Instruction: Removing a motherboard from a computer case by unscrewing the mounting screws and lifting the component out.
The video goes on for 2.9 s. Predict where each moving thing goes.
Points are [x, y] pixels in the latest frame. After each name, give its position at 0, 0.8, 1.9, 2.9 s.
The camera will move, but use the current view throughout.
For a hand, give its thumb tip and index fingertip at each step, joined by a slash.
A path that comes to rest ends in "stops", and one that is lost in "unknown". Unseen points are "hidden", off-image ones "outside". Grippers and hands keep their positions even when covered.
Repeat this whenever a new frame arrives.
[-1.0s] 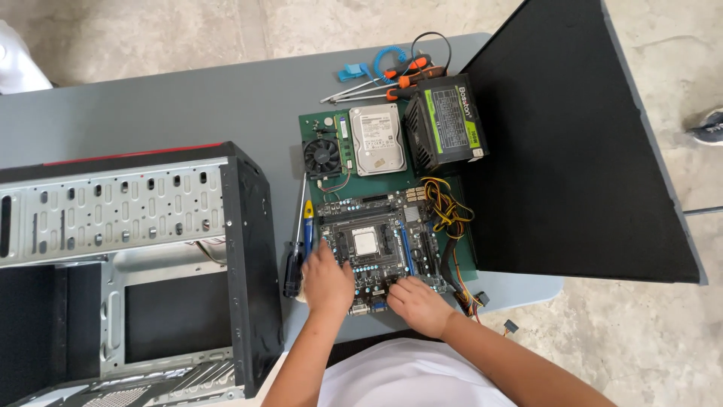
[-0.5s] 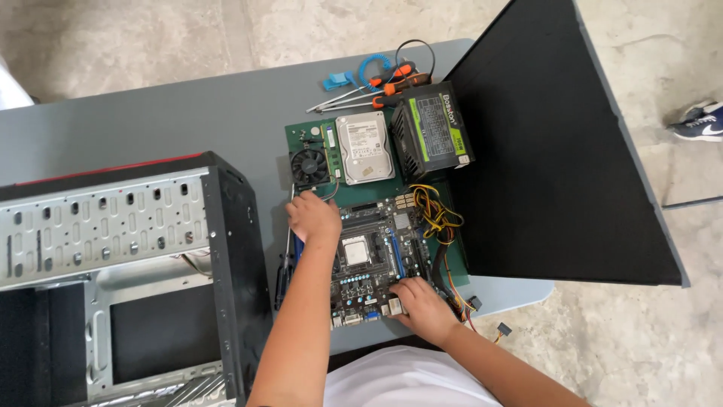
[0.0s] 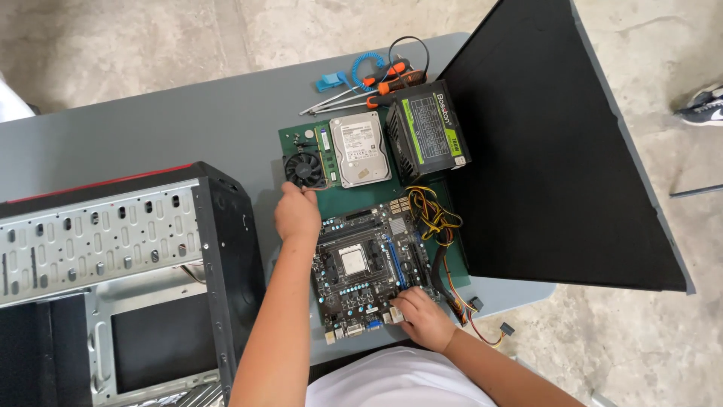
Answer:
black motherboard: [367, 270] [357, 263] [357, 250] [357, 252]
left hand: [303, 190]/[298, 198] [317, 204]/[314, 213] [322, 223]/[295, 215] [325, 251]/[309, 234]
right hand: [402, 317]/[392, 302] [392, 308]/[383, 292] [380, 297]/[379, 281] [380, 303]/[377, 284]

